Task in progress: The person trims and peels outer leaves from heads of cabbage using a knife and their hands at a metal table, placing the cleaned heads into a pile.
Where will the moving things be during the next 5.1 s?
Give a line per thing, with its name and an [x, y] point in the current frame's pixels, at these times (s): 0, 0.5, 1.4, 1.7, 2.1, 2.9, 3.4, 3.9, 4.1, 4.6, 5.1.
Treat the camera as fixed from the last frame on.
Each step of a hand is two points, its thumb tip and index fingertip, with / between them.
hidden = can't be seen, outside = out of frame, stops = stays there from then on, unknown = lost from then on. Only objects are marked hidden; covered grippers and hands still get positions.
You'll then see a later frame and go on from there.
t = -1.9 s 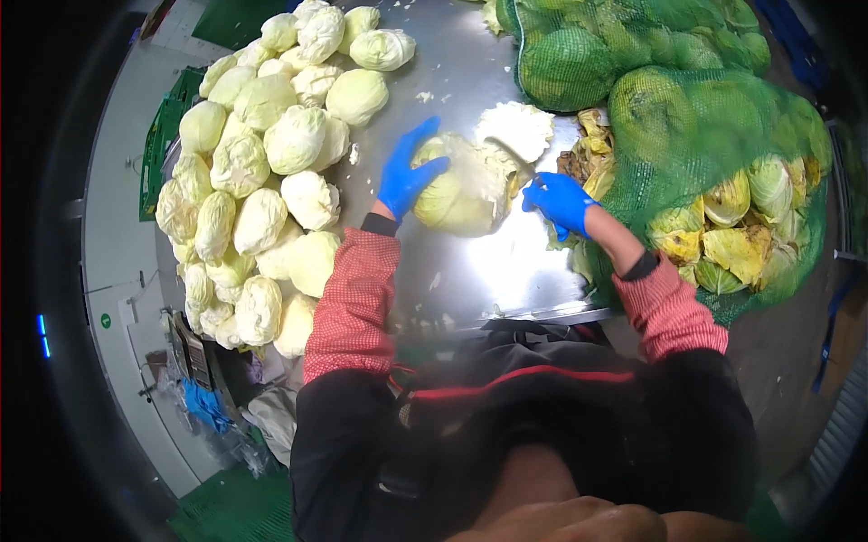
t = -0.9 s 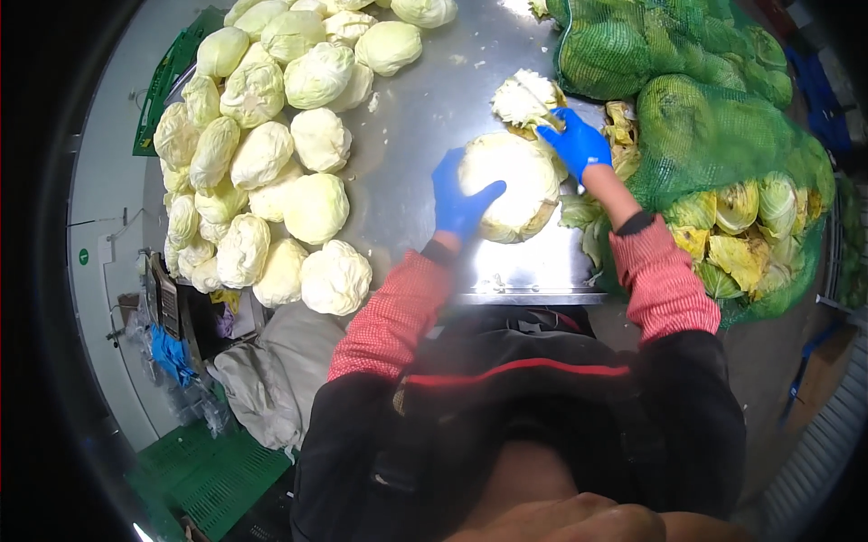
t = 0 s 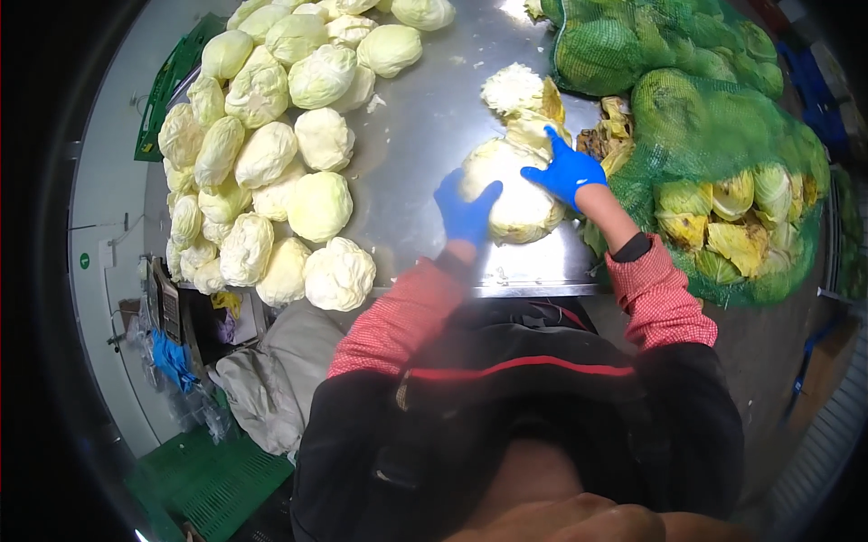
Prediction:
white cabbage head: [511, 192] [525, 198] [526, 202] [526, 206] [511, 203] [496, 196] [512, 202] [522, 208] [530, 206] [523, 213] [528, 213]
knife: [557, 135] [565, 151] [539, 163] [558, 151] hidden hidden hidden [529, 153] [562, 139] hidden hidden
left hand: [494, 180]/[459, 170] [508, 171]/[489, 146] [520, 172]/[501, 151] [513, 180]/[493, 160] [487, 181]/[465, 168] [446, 164]/[455, 161] [492, 178]/[477, 157] [504, 182]/[489, 162] [509, 192]/[493, 170] [521, 192]/[488, 165] [515, 193]/[484, 165]
right hand: [526, 167]/[552, 134] [577, 177]/[579, 159] [549, 186]/[559, 173] [571, 169]/[573, 165] [567, 151]/[607, 131] [531, 208]/[548, 183] [555, 167]/[554, 163] [545, 178]/[553, 168] [559, 161]/[571, 153] [551, 207]/[573, 166] [574, 200]/[581, 185]

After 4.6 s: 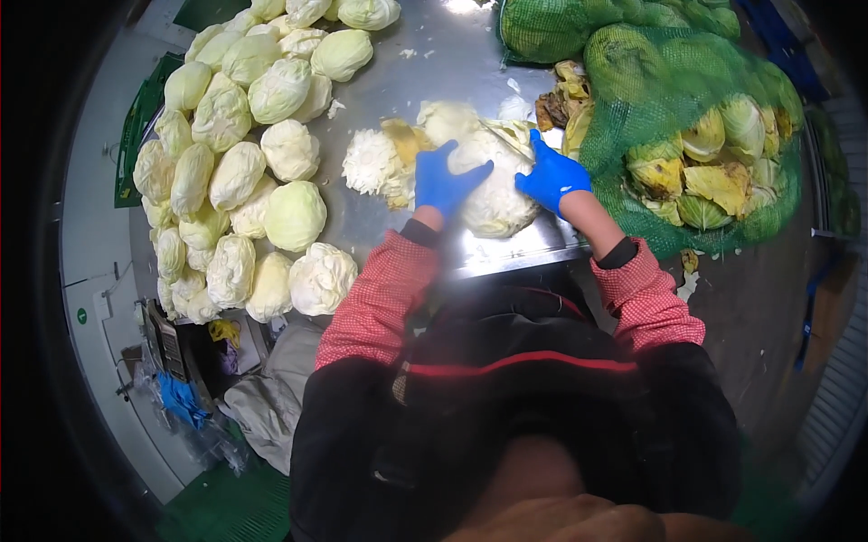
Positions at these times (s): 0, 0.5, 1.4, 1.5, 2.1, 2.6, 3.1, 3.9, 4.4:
white cabbage head: [494, 187] [500, 187] [512, 182] [510, 185] [513, 205] [499, 211] [558, 224] [522, 150] [523, 152]
knife: hidden hidden [530, 111] [519, 109] [551, 118] [567, 155] [570, 117] [556, 145] hidden
left hand: [488, 166]/[453, 147] [482, 168]/[449, 147] [511, 165]/[468, 134] [505, 171]/[467, 139] [525, 196]/[502, 144] [493, 186]/[477, 155] [531, 217]/[501, 165] [515, 181]/[471, 124] [486, 142]/[486, 139]
right hand: [520, 176]/[537, 133] [544, 166]/[549, 151] [536, 145]/[546, 123] [530, 140]/[539, 124] [535, 139]/[553, 120] [561, 184]/[568, 175] [560, 123]/[570, 114] [542, 162]/[553, 145] [574, 182]/[571, 178]

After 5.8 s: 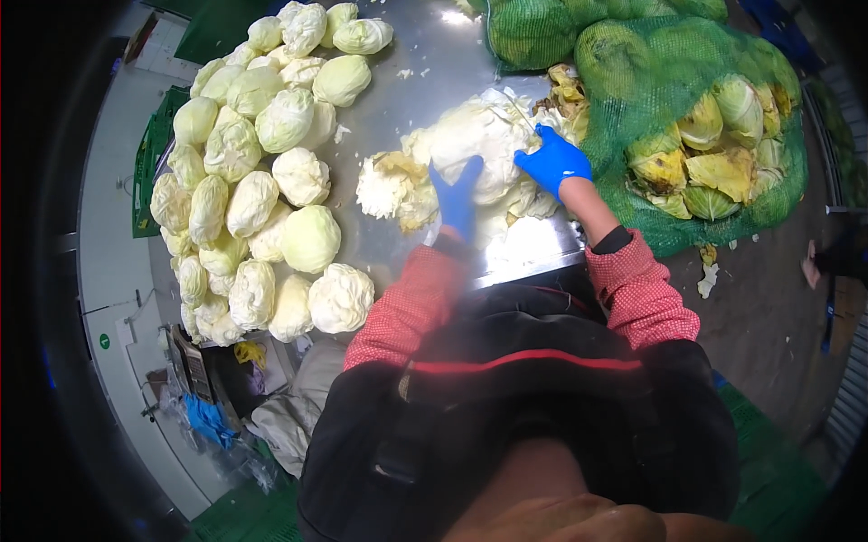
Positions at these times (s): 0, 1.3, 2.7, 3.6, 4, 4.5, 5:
white cabbage head: [477, 154] [477, 174] [501, 182] [470, 155] [474, 175] [452, 136] [491, 159]
knife: [523, 117] hidden [532, 125] [532, 116] [551, 112] [522, 110] [525, 110]
left hand: [476, 164]/[452, 152] [434, 172]/[468, 154] [496, 202]/[474, 163] [422, 158]/[449, 139] [407, 151]/[436, 137] [407, 162]/[440, 138] [438, 147]/[462, 137]
right hand: [520, 155]/[541, 134] [538, 170]/[534, 142] [533, 160]/[549, 127] [530, 154]/[537, 151] [534, 141]/[520, 152] [509, 174]/[523, 130] [528, 154]/[520, 130]

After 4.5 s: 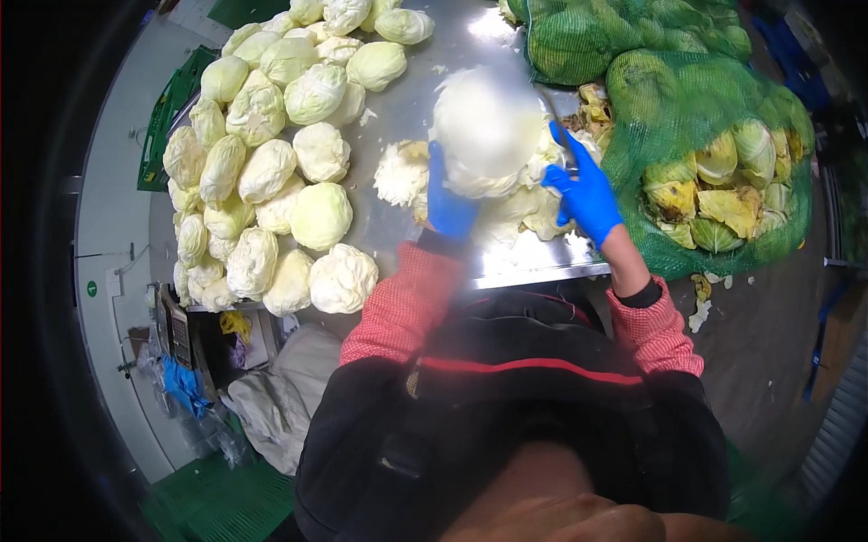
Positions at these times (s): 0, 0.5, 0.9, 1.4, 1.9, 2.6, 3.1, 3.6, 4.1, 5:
white cabbage head: [487, 131] [510, 166] [495, 144] [520, 153] [525, 157] [505, 183] [499, 138] [324, 166] [194, 206] [174, 234]
knife: [555, 119] [556, 121] [568, 126] [584, 135] [572, 121] [558, 105] [494, 110] [426, 122] [385, 127] [399, 151]
left hand: [434, 152]/[469, 134] [467, 142]/[490, 137] [454, 135]/[488, 118] [475, 147]/[495, 132] [543, 158]/[550, 129] [546, 169]/[535, 141] [463, 143]/[453, 123] [296, 179]/[305, 153] [176, 233]/[189, 203] [168, 240]/[173, 236]
right hand: [534, 178]/[551, 139] [554, 162]/[547, 139] [574, 151]/[582, 109] [573, 165]/[568, 104] [585, 124]/[597, 89] [570, 149]/[572, 103] [536, 135]/[537, 113] [437, 167]/[432, 152] [388, 155]/[386, 158] [407, 175]/[401, 176]

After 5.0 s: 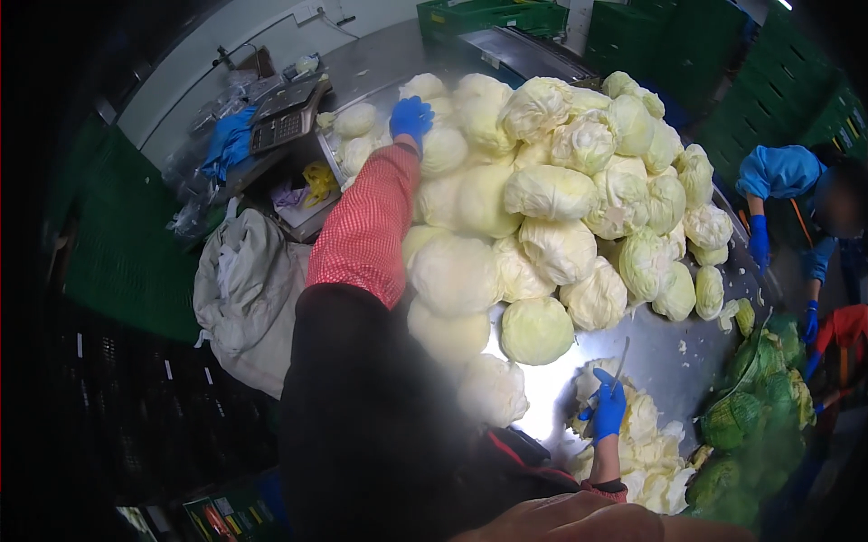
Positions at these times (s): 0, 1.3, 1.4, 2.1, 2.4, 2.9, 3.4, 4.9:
cabbage head with yellow-green leaves: hidden [649, 508] [648, 505] [638, 512] [649, 531] [620, 460] [633, 459] [636, 456]
knife: [620, 366] outside outside outside outside [654, 529] [661, 470] [647, 477]
left hand: [417, 95]/[422, 97] [669, 507]/[667, 498] [673, 503]/[671, 494] [646, 520]/[661, 503] [676, 530]/[683, 517] [644, 474]/[662, 429] [659, 478]/[676, 430] [658, 473]/[686, 441]
right hand: [603, 385]/[597, 375] outside outside outside/[627, 540] outside [630, 499]/[638, 490] [639, 499]/[641, 495] [631, 488]/[627, 489]

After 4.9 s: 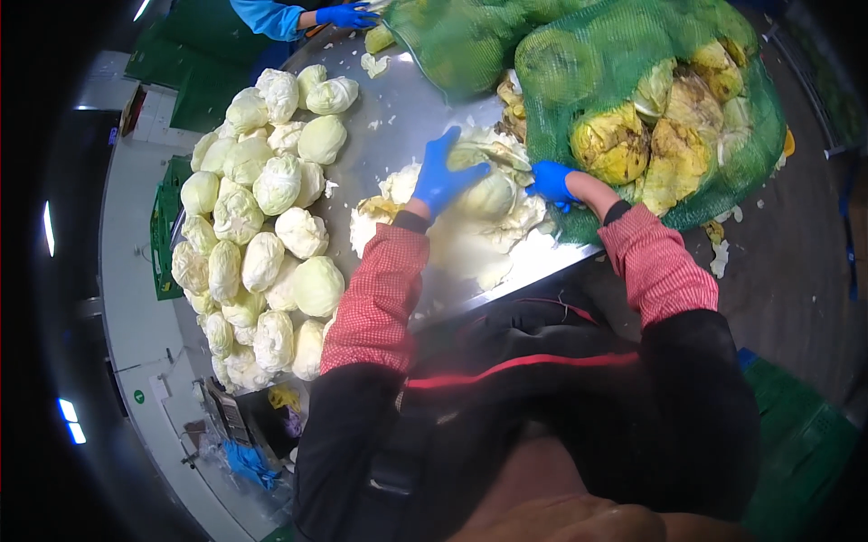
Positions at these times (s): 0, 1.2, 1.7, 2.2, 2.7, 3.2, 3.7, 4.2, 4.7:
cabbage head with yellow-green leaves: [480, 184] [456, 204] [451, 191] [385, 174] [422, 190] [443, 209] [453, 204] [454, 205] [445, 216]
knife: [515, 168] hidden [464, 88] [514, 105] [426, 128] [462, 171] [489, 198] [488, 191] [488, 184]
left hand: [481, 169]/[451, 131] [435, 206]/[418, 188] [437, 201]/[421, 180] [364, 201]/[380, 173] [376, 185]/[392, 173] [427, 201]/[416, 191] [442, 199]/[436, 193] [450, 205]/[437, 199] [429, 202]/[432, 191]
right hand: [523, 191]/[532, 193] [470, 150]/[467, 134] [474, 130]/[473, 112] [505, 119]/[517, 86] [444, 140]/[448, 163] [466, 195]/[473, 171] [515, 220]/[512, 205] [488, 186]/[499, 174] [502, 202]/[511, 196]

